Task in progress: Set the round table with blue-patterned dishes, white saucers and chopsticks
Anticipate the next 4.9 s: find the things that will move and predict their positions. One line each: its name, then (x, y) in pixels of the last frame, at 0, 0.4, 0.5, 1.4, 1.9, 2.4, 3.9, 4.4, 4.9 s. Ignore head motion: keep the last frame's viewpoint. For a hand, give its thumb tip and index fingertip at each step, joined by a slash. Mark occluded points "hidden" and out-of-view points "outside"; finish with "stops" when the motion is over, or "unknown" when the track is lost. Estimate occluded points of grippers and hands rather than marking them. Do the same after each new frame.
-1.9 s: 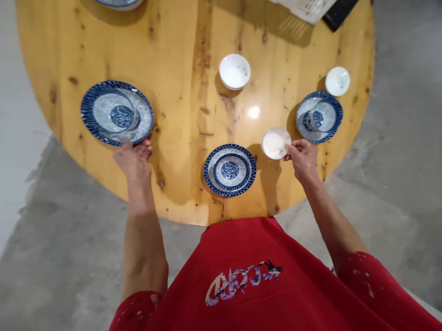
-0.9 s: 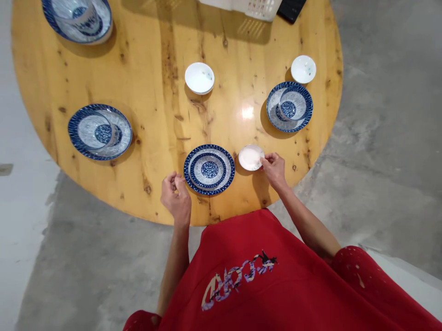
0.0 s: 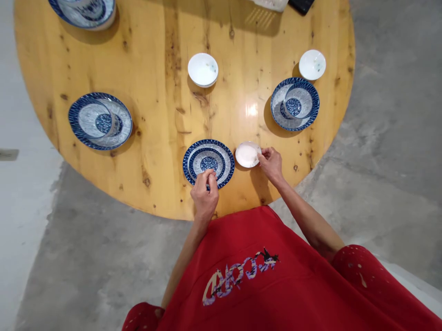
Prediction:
white saucer with green motif: (203, 69) (203, 69) (203, 69) (203, 69) (203, 68) (203, 67) (144, 150) stops
left hand: (211, 177)/(215, 172) (205, 177)/(209, 171) (204, 176)/(208, 171) (181, 178)/(184, 172) (171, 179)/(174, 174) (164, 177)/(169, 173) (142, 160)/(148, 162) (125, 182)/(135, 181) (148, 232)/(152, 227)
right hand: (259, 155)/(260, 155) (259, 156)/(260, 156) (259, 156)/(260, 155) (227, 89)/(229, 96) unknown

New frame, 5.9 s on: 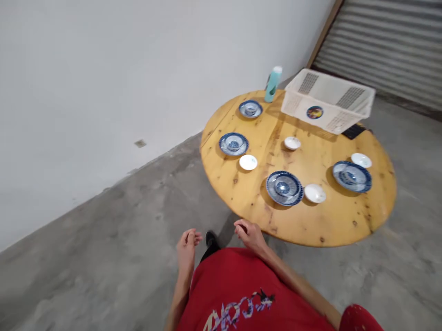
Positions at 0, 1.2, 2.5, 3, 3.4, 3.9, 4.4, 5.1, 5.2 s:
white saucer: (292, 143) (292, 143) (292, 143) (291, 143) (274, 128) (238, 120) stops
left hand: (194, 230)/(196, 232) (174, 141)/(176, 150) (204, 106)/(205, 113) (216, 103)/(215, 108) (223, 103)/(223, 108) (235, 102)/(234, 107) (233, 106)/(232, 110) (234, 116)/(234, 119) (234, 116)/(234, 119)
right hand: (238, 228)/(233, 228) (184, 145)/(182, 146) (259, 131)/(258, 130) (285, 146)/(283, 143) (269, 132)/(268, 129) (235, 121)/(235, 124) (234, 124)/(234, 127) stops

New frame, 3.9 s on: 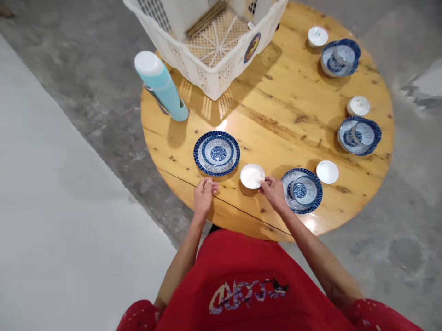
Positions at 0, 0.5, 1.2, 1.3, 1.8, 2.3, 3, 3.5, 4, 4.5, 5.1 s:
left hand: (212, 179)/(214, 181) (220, 183)/(223, 185) (239, 182)/(239, 182) (239, 182)/(239, 182) (239, 182)/(239, 181) (239, 182)/(239, 182) (210, 199)/(211, 200) (214, 201)/(217, 201) (227, 216)/(232, 218) (284, 265)/(279, 270) (319, 301)/(312, 308)
right hand: (261, 182)/(259, 182) (256, 183)/(254, 182) (254, 184)/(252, 183) (254, 184)/(252, 183) (254, 184)/(252, 183) (254, 184)/(252, 183) (246, 207)/(244, 207) (238, 217)/(237, 216) (238, 227)/(235, 229) (281, 270)/(276, 270) (317, 300)/(307, 294)

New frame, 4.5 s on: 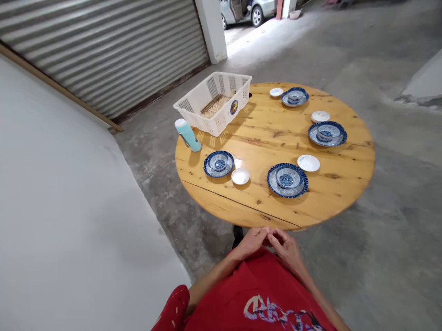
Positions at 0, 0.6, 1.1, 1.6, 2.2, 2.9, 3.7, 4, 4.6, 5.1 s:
left hand: (269, 227)/(270, 240) (313, 266)/(313, 281) (315, 266)/(317, 270) (311, 260)/(314, 263) (293, 233)/(294, 238) (336, 230)/(333, 236) outside outside (422, 111)/(420, 119) (426, 73)/(421, 82)
right hand: (268, 234)/(268, 240) (315, 270)/(309, 272) (342, 280)/(333, 276) (340, 276)/(332, 271) (318, 261)/(312, 260) (339, 247)/(331, 247) outside outside (429, 126)/(419, 135) (429, 83)/(420, 92)

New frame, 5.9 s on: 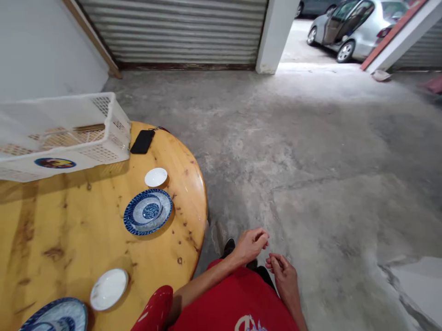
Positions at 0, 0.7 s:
left hand: (266, 236)/(269, 242) (235, 152)/(239, 155)
right hand: (272, 256)/(268, 257) (246, 155)/(245, 161)

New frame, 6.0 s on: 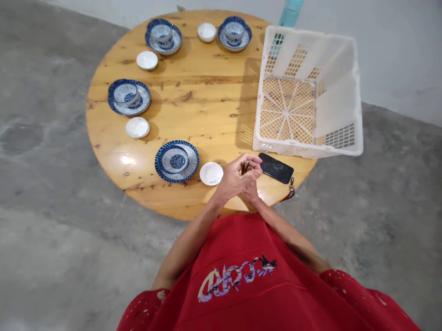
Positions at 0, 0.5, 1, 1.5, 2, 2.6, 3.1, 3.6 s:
bundle of wooden chopsticks: (246, 168) (250, 178) (226, 175) (206, 183) (203, 186) (173, 188) (168, 192) (169, 192)
pair of wooden chopsticks: hidden hidden hidden hidden (210, 177) (220, 180) (211, 183) (210, 181)
left hand: (260, 168)/(260, 164) (251, 168)/(265, 169) (228, 177)/(235, 178) (212, 179)/(216, 180) (205, 178)/(214, 180) (177, 185)/(187, 187) (173, 191)/(181, 194) (174, 191)/(181, 193)
right hand: (236, 178)/(235, 178) (237, 181)/(237, 179) (218, 188)/(228, 193) (214, 192)/(218, 196) (215, 192)/(217, 199) (220, 187)/(222, 191) (209, 186)/(210, 190) (205, 189)/(206, 191)

